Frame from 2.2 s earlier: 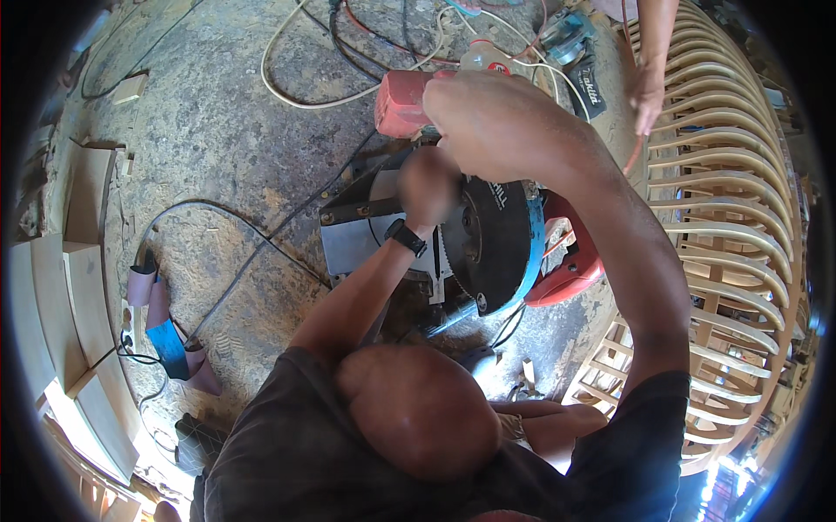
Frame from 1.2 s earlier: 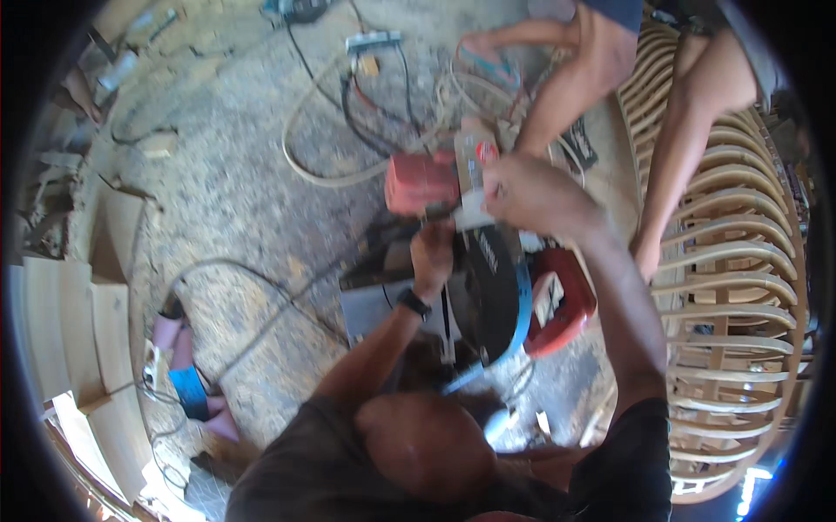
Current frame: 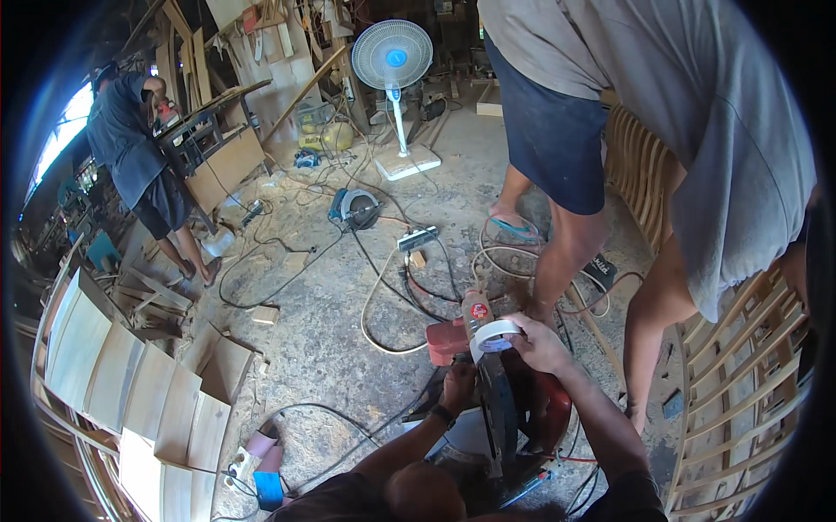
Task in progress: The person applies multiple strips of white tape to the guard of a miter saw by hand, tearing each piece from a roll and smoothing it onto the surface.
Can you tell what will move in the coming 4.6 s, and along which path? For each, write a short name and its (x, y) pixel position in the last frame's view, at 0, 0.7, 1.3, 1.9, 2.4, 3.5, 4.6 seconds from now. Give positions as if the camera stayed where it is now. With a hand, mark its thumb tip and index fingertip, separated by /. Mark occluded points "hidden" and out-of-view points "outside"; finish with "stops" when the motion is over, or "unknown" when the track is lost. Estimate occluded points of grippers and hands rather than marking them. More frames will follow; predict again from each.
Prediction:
roll of white tape: (496, 337) (494, 335) (490, 333) (488, 331) (485, 336) (500, 327) (433, 343)
left hand: (480, 373)/(475, 373) (471, 369)/(473, 374) (470, 373)/(467, 373) (463, 366)/(462, 369) (460, 366)/(461, 372) (478, 362)/(478, 365) (478, 366)/(482, 368)
right hand: (511, 337)/(503, 319) (508, 335)/(502, 318) (502, 334)/(498, 316) (500, 333)/(495, 313) (493, 338)/(486, 321) (509, 329)/(505, 314) (434, 348)/(434, 337)

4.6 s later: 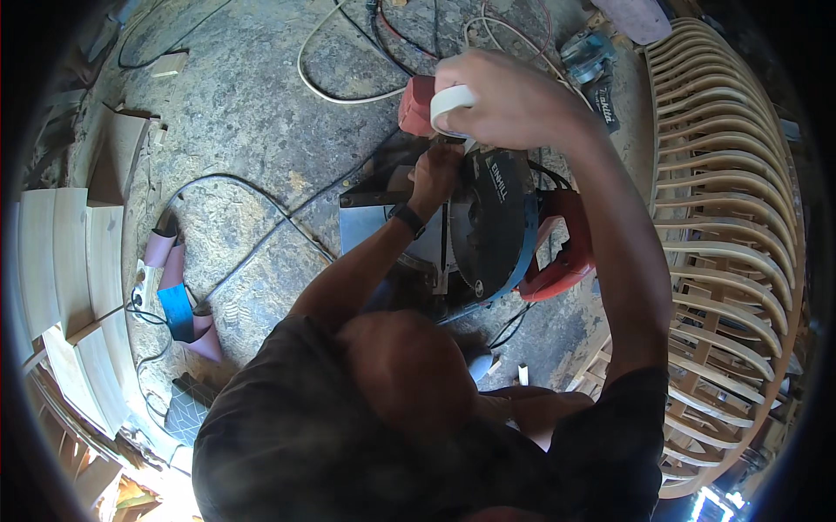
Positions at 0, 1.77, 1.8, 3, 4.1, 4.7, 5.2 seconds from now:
roll of white tape: (452, 111) (442, 123) (443, 124) (490, 146) (576, 158) hidden hidden
left hand: (459, 151)/(459, 154) (464, 177)/(472, 166) (466, 177)/(473, 167) (482, 182)/(475, 147) (469, 177)/(468, 144) (525, 140)/(518, 127) (530, 149)/(521, 138)
right hand: (456, 119)/(455, 102) (439, 131)/(457, 115) (435, 133)/(455, 117) (459, 127)/(491, 125) (548, 139)/(555, 149) (551, 148)/(555, 146) (543, 158)/(540, 151)

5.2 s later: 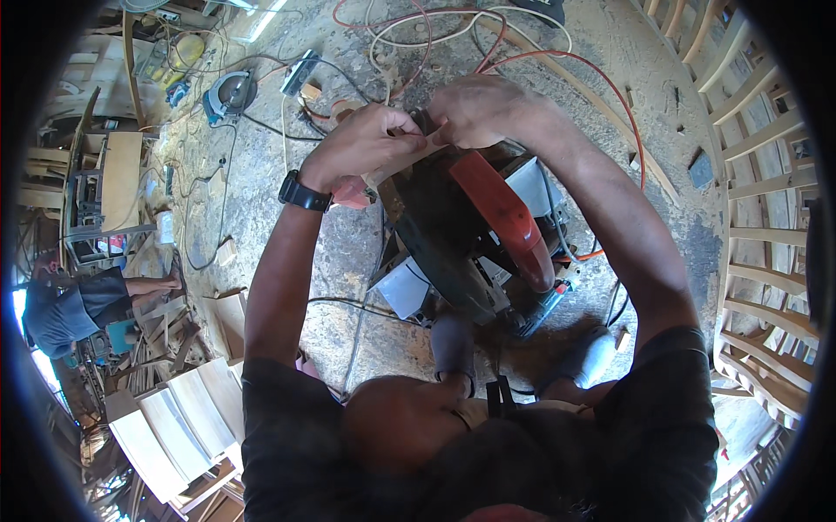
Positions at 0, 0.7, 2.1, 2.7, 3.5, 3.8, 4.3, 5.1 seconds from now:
torn strip of white tape: (408, 158) (408, 148) (420, 124) (422, 129) (413, 140) (429, 143) (420, 148) (403, 160)
left hand: (425, 145)/(421, 138) (433, 131)/(431, 129) (444, 97)/(445, 99) (452, 99)/(451, 99) (412, 137)/(406, 130) (420, 148)/(418, 142) (416, 149)/(414, 146) (414, 152)/(412, 137)
right hand: (446, 138)/(449, 128) (459, 126)/(447, 114) (499, 105)/(485, 91) (513, 142)/(505, 132) (455, 118)/(457, 115) (470, 127)/(470, 120) (462, 140)/(440, 123) (412, 159)/(419, 134)

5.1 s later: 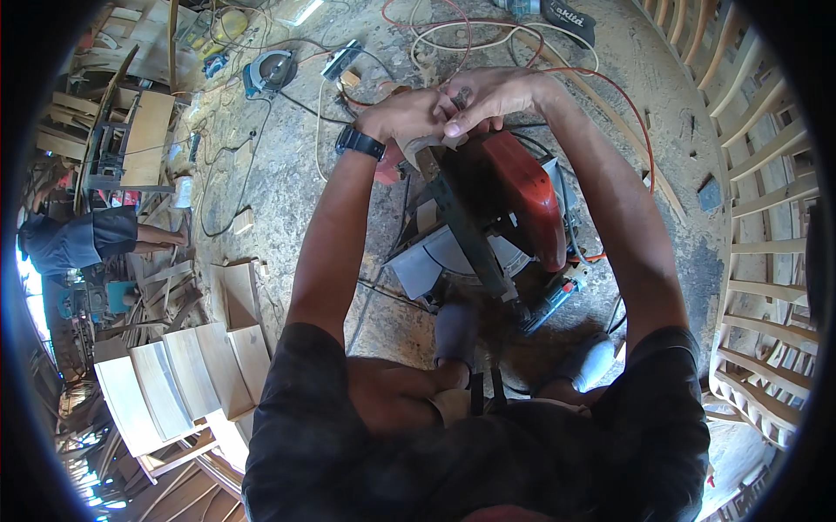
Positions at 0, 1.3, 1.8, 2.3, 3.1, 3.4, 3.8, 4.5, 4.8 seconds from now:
torn strip of white tape: (438, 140) (451, 134) (449, 137) (444, 142) (448, 149) (437, 150) (428, 142) (423, 139) (415, 142)
left hand: (448, 134)/(447, 123) (456, 145)/(453, 124) (440, 142)/(438, 127) (438, 146)/(432, 140) (448, 148)/(444, 142) (439, 144)/(435, 139) (438, 138)/(443, 136) (436, 140)/(437, 137) (429, 137)/(422, 130)
right hand: (449, 134)/(455, 119) (462, 127)/(461, 131) (465, 121)/(464, 126) (462, 143)/(457, 133) (466, 130)/(458, 128) (464, 148)/(471, 148) (463, 161)/(463, 150) (470, 156)/(472, 151) (453, 145)/(457, 142)

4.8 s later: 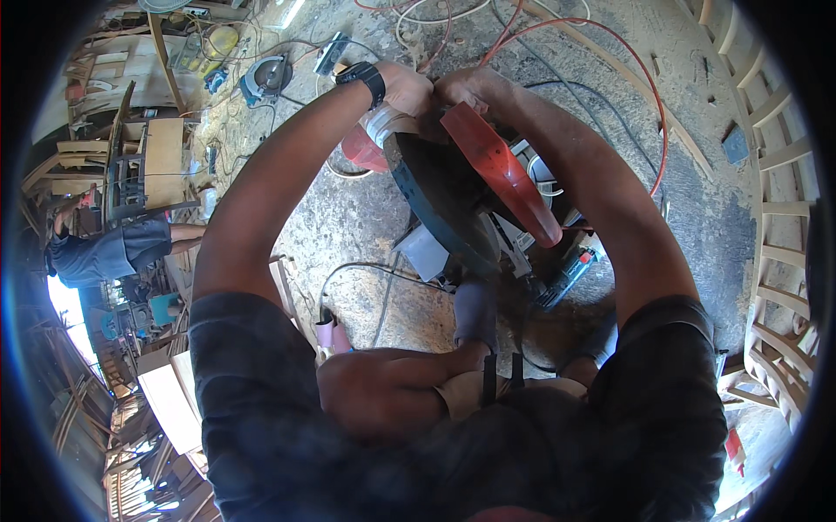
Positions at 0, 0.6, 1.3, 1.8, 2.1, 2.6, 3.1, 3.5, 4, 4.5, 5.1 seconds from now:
left hand: (417, 116)/(411, 110) (426, 109)/(422, 108) (420, 112)/(411, 107) (435, 135)/(429, 123) (433, 132)/(422, 119) (418, 125)/(427, 126) (410, 116)/(424, 114) (416, 112)/(415, 113) (417, 119)/(421, 116) (417, 116)/(416, 118) (417, 127)/(418, 121)
right hand: (445, 120)/(451, 116) (457, 118)/(455, 109) (442, 119)/(440, 109) (448, 59)/(434, 50) (434, 57)/(424, 46) (461, 115)/(456, 92) (464, 117)/(459, 86) stops

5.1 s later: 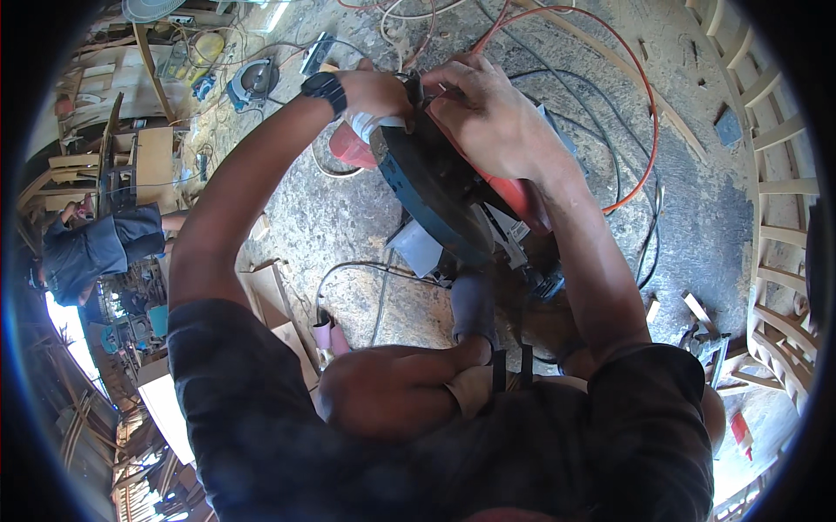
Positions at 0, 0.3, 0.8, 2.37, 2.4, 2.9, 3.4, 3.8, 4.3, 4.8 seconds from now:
roll of white tape: hidden hidden hidden hidden hidden hidden (681, 47) (581, 67) (520, 112) (465, 79)
left hand: (396, 125)/(398, 119) (408, 122)/(406, 101) (404, 113)/(403, 93) (394, 167)/(399, 131) (395, 169)/(397, 133) (409, 158)/(419, 132) (417, 157)/(417, 134) (403, 133)/(407, 141) (378, 192)/(386, 161) (362, 190)/(364, 182)
right hand: (442, 104)/(437, 80) (435, 106)/(430, 81) (433, 104)/(430, 81) (532, 189)/(528, 165) (536, 195)/(533, 172) (602, 206)/(605, 186) (618, 79)/(623, 77) (506, 131)/(500, 107) (449, 188)/(432, 168) (387, 164)/(384, 148)

